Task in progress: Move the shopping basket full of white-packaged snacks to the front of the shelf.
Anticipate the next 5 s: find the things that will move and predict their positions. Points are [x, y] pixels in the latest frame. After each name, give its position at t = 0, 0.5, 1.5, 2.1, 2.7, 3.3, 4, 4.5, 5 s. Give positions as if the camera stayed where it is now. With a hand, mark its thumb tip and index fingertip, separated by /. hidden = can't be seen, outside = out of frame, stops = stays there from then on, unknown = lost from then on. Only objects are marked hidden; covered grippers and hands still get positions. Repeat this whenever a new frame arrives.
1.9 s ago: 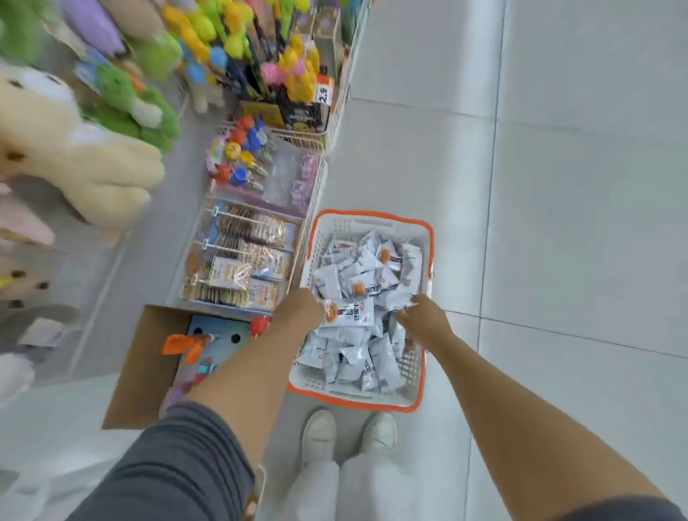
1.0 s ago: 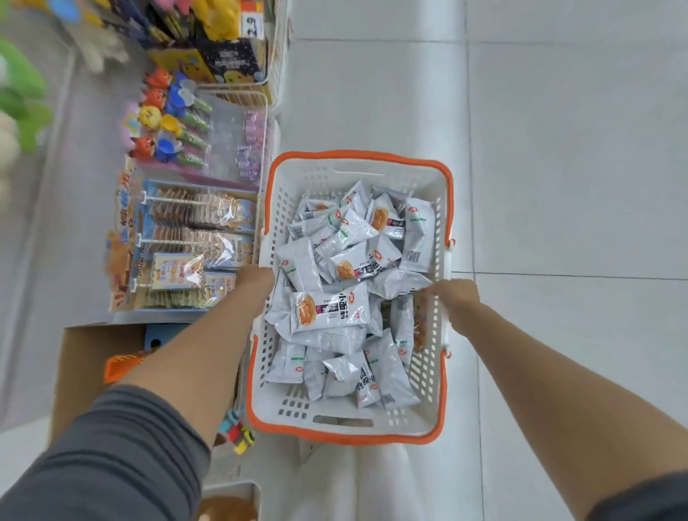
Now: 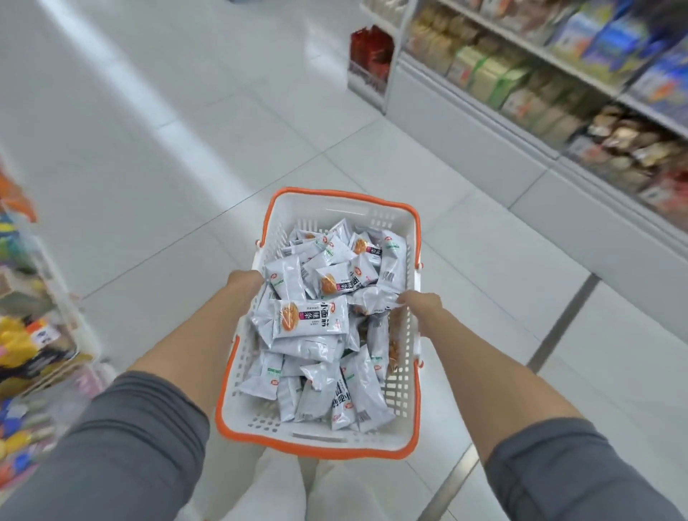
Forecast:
white shopping basket with orange handles: [328, 322] [464, 274] outside outside outside outside outside stops
white snack packet: [365, 249] [537, 222] outside outside outside outside outside stops
left hand: [258, 283]/[255, 286] [441, 219]/[429, 216] outside outside outside outside outside unknown
right hand: [398, 304]/[409, 304] [540, 286]/[548, 294] outside outside outside outside outside outside outside

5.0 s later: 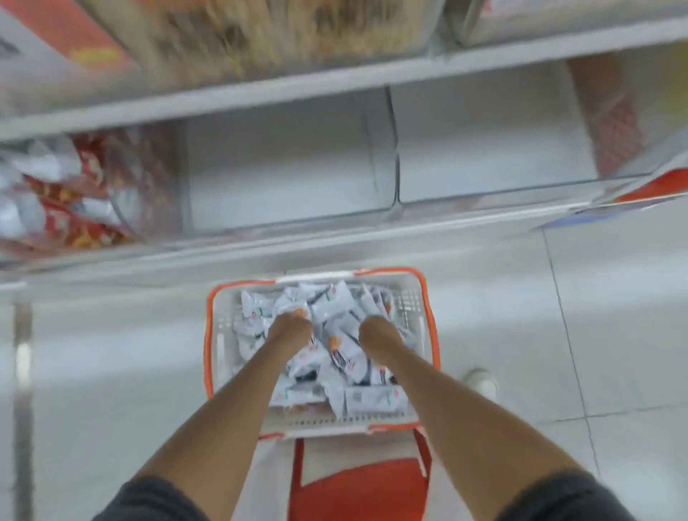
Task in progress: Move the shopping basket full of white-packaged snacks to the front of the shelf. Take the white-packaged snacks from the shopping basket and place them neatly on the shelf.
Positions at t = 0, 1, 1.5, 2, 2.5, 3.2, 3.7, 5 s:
white snack packet: hidden [370, 332] [362, 329] [355, 310] [363, 297] [412, 246] [458, 79] [410, 33]
left hand: [305, 316]/[305, 318] [321, 299]/[327, 302] [333, 309]/[345, 300] [369, 304]/[363, 307] [370, 288]/[364, 311] [406, 225]/[400, 247] [441, 71]/[425, 67] [397, 53]/[395, 73]
right hand: [370, 330]/[368, 332] [386, 315]/[383, 316] [367, 322]/[386, 323] [352, 285]/[360, 287] [364, 268]/[378, 283] [417, 257]/[404, 244] [459, 101]/[456, 86] [415, 65]/[417, 59]

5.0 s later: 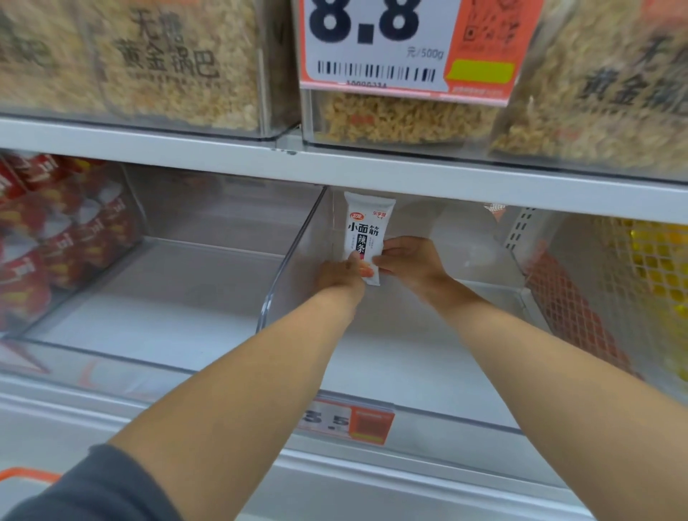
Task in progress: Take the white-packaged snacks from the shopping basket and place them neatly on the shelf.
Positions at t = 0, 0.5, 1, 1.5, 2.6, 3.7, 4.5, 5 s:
white snack packet: hidden hidden hidden hidden hidden [244, 485] [373, 259] [360, 242]
left hand: [353, 251]/[354, 271] [353, 247]/[356, 266] [352, 243]/[363, 262] [350, 280]/[354, 279] outside outside [333, 222]/[303, 197] [341, 219]/[316, 213]
right hand: [373, 267]/[371, 259] [368, 263]/[359, 260] [370, 265]/[361, 254] [388, 261]/[374, 259] outside [249, 450]/[250, 451] [374, 264]/[379, 262] [348, 265]/[369, 245]

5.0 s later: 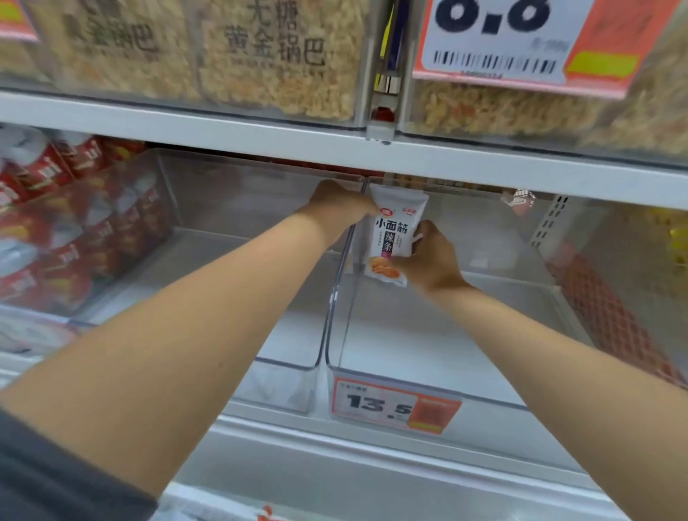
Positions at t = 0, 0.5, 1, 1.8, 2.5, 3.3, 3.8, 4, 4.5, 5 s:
white snack packet: [393, 236] [390, 236] [390, 235] [390, 223] [390, 223] [390, 223] [390, 223] [390, 223] hidden hidden
white snack packet: hidden hidden hidden hidden outside [276, 464] [451, 275] [417, 251] [389, 246] [390, 247]
left hand: [381, 213]/[352, 206] [396, 217]/[360, 197] [390, 208]/[358, 224] outside outside [267, 429]/[268, 468] [400, 227]/[375, 215] [395, 214]/[381, 199] [359, 211]/[374, 190] [381, 224]/[374, 188]
right hand: [385, 259]/[406, 239] [385, 255]/[403, 241] [385, 254]/[411, 233] outside outside [304, 459]/[294, 442] [441, 295]/[436, 282] [405, 274]/[413, 263] [392, 265]/[396, 256] [374, 275]/[402, 261]

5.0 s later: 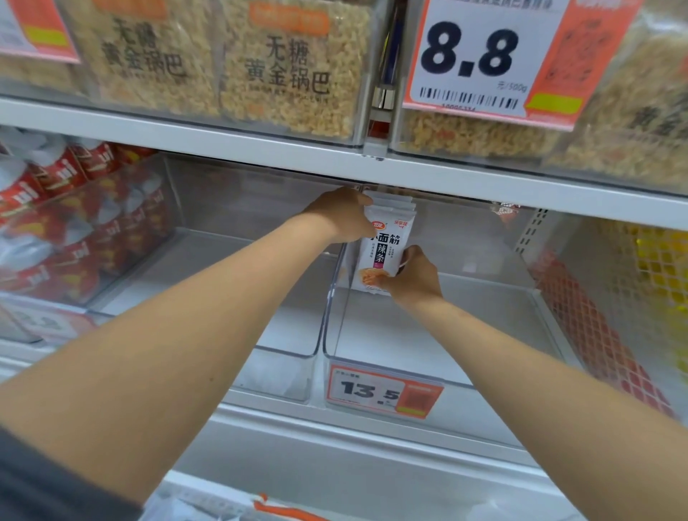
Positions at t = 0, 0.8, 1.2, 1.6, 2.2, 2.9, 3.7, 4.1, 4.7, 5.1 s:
white snack packet: hidden hidden hidden hidden outside outside [278, 491] [409, 315] [379, 265] [379, 258]
left hand: [374, 228]/[369, 195] [361, 276]/[346, 236] [273, 513]/[263, 460] outside outside outside [256, 475]/[288, 486] [388, 303]/[369, 282] [371, 222]/[373, 216] [358, 219]/[372, 203]
right hand: [367, 276]/[394, 263] [377, 288]/[390, 280] [356, 444]/[336, 441] outside outside [289, 487]/outside [299, 474]/[287, 494] [407, 345]/[400, 328] [377, 284]/[381, 270] [373, 278]/[395, 262]

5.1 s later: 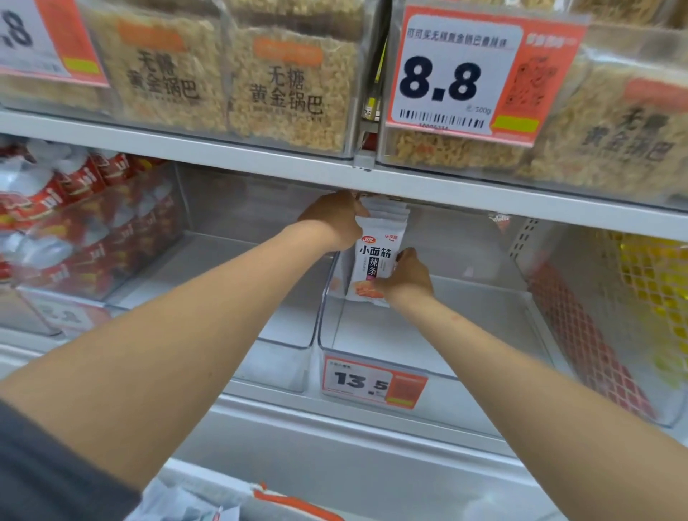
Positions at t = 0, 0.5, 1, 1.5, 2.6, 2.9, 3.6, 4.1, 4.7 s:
white snack packet: outside outside outside outside outside outside outside [240, 500] [394, 303]
left hand: [355, 224]/[368, 209] [353, 225]/[363, 201] [334, 290]/[315, 292] outside outside outside/[201, 507] [243, 476]/[253, 442] [251, 431]/[253, 401] [382, 244]/[371, 226]
right hand: [369, 280]/[390, 265] [356, 290]/[373, 280] [367, 306]/[362, 296] outside outside [272, 508]/[275, 518] outside/[230, 518] outside/[241, 488] [392, 329]/[386, 303]

